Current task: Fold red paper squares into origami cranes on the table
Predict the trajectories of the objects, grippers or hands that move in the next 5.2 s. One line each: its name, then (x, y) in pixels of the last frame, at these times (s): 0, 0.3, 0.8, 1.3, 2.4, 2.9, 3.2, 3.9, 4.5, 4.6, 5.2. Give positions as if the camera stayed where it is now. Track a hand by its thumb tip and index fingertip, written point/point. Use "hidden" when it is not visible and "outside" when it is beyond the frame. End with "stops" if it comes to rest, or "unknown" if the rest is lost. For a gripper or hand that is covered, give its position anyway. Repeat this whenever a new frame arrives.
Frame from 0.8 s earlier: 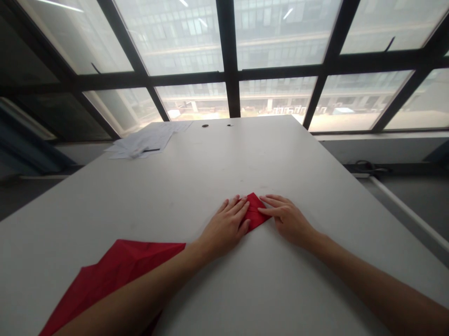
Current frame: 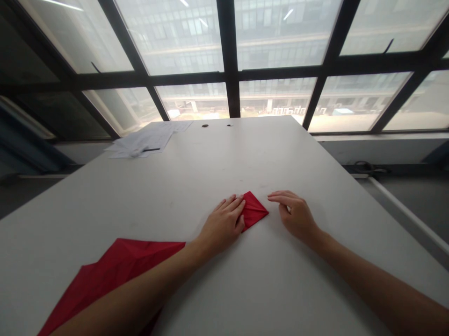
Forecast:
left hand: (242, 217)/(248, 201) (248, 219)/(245, 200) (254, 226)/(251, 202) (254, 226)/(250, 201) (254, 230)/(253, 209) (244, 212)/(250, 206) (243, 212)/(251, 213) (244, 215)/(254, 210) (246, 218)/(256, 207) (246, 218)/(257, 209) (246, 223)/(259, 217)
right hand: (281, 204)/(266, 201) (254, 227)/(255, 202) (255, 225)/(255, 202) (258, 218)/(259, 197) (267, 211)/(261, 204) (266, 210)/(258, 205) (262, 218)/(251, 214) (260, 220)/(255, 205) (262, 221)/(252, 208) (261, 221)/(252, 207) (260, 214)/(255, 202)

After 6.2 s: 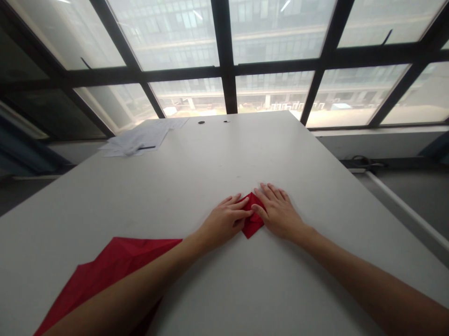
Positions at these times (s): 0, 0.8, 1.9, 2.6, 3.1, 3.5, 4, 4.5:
left hand: (243, 220)/(255, 216) (244, 220)/(255, 215) (250, 223)/(251, 226) (244, 215)/(254, 211) (247, 218)/(253, 218) (247, 218)/(256, 209) (249, 219)/(257, 218) (249, 219)/(258, 219)
right hand: (254, 205)/(255, 191) (256, 218)/(252, 195) unknown

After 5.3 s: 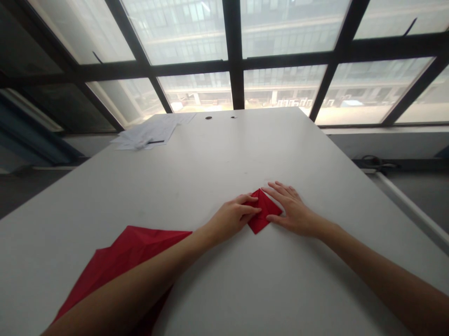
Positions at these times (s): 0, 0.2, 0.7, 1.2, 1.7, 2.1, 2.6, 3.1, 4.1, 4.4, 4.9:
left hand: (256, 214)/(264, 213) (256, 214)/(264, 213) (258, 217)/(266, 217) (258, 217)/(267, 218) (253, 213)/(267, 206) (268, 241)/(268, 211) (266, 237)/(267, 213) (269, 242)/(262, 209) (256, 214)/(261, 198) (252, 206)/(256, 206) (253, 207)/(252, 193)
right hand: (270, 216)/(262, 190) (270, 211)/(261, 193) (267, 209)/(259, 195) (268, 200)/(262, 185) (268, 204)/(263, 190) (268, 203)/(264, 189) (271, 200)/(265, 184) (263, 209)/(257, 192) (268, 205)/(259, 199) (268, 206)/(261, 199) (266, 210)/(273, 219)

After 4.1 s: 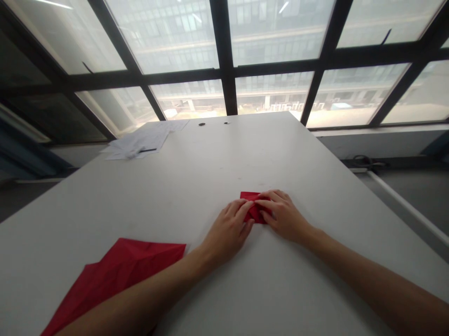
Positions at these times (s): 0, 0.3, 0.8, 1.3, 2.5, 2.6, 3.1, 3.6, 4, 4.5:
small folded red origami paper: (254, 208) (255, 208) (252, 210) (252, 211) (258, 206) (258, 207) (257, 209) (258, 212) (254, 213) (250, 223)
left hand: (251, 220)/(255, 203) (247, 213)/(250, 212) (248, 213)/(246, 199) (251, 221)/(245, 198) (243, 213)/(249, 212) (242, 212)/(249, 211) (236, 209)/(242, 207) (238, 206)/(241, 207) (240, 201)/(239, 209) (241, 200)/(247, 190)
right hand: (263, 211)/(253, 205) (262, 211)/(255, 205) (260, 216)/(268, 225) (261, 213)/(253, 202) (274, 206)/(262, 202) (274, 204)/(263, 199) (274, 202)/(268, 203) (272, 200)/(270, 202) (271, 199)/(264, 204) (260, 209)/(256, 200)

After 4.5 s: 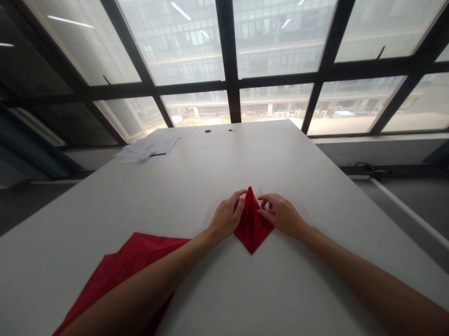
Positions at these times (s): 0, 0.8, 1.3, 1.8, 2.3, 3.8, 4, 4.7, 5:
small folded red origami paper: (251, 222) (255, 225) (256, 228) (256, 228) (256, 227) (263, 212) stops
left hand: (244, 200)/(249, 192) (255, 222)/(263, 214) (257, 226)/(265, 221) (257, 226)/(265, 223) (257, 226)/(266, 221) (266, 253)/(271, 223) (266, 248)/(272, 223) (265, 248)/(271, 223) (262, 233)/(270, 214)
right hand: (261, 210)/(258, 201) (262, 208)/(255, 202) (260, 208)/(258, 196) (260, 207)/(258, 197) (259, 209)/(254, 199) (275, 200)/(270, 190) (272, 199)/(265, 187) (283, 188)/(282, 178) (271, 203)/(263, 192)

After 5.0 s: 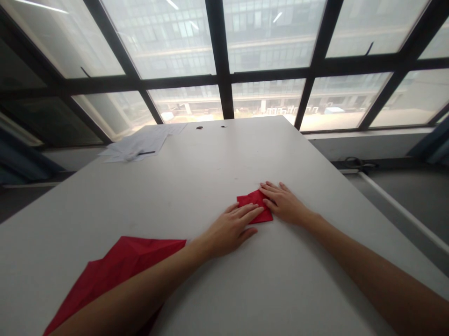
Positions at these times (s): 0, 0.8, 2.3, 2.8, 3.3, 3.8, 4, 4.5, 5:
small folded red origami paper: (255, 207) (255, 207) (261, 223) (261, 223) (261, 223) (265, 222) (265, 222) (267, 223) (262, 218)
left hand: (257, 230)/(264, 210) (252, 222)/(256, 210) (249, 217)/(252, 205) (250, 218)/(254, 204) (252, 221)/(254, 206) (252, 223)/(254, 208) (250, 217)/(252, 202) (255, 228)/(265, 214) (262, 245)/(272, 224)
right hand: (265, 200)/(257, 189) (265, 200)/(255, 191) (262, 208)/(254, 202) (263, 208)/(253, 201) (263, 208)/(252, 202) (261, 210)/(251, 205) (261, 216)/(250, 207) (273, 190)/(263, 186) (263, 205)/(253, 196)

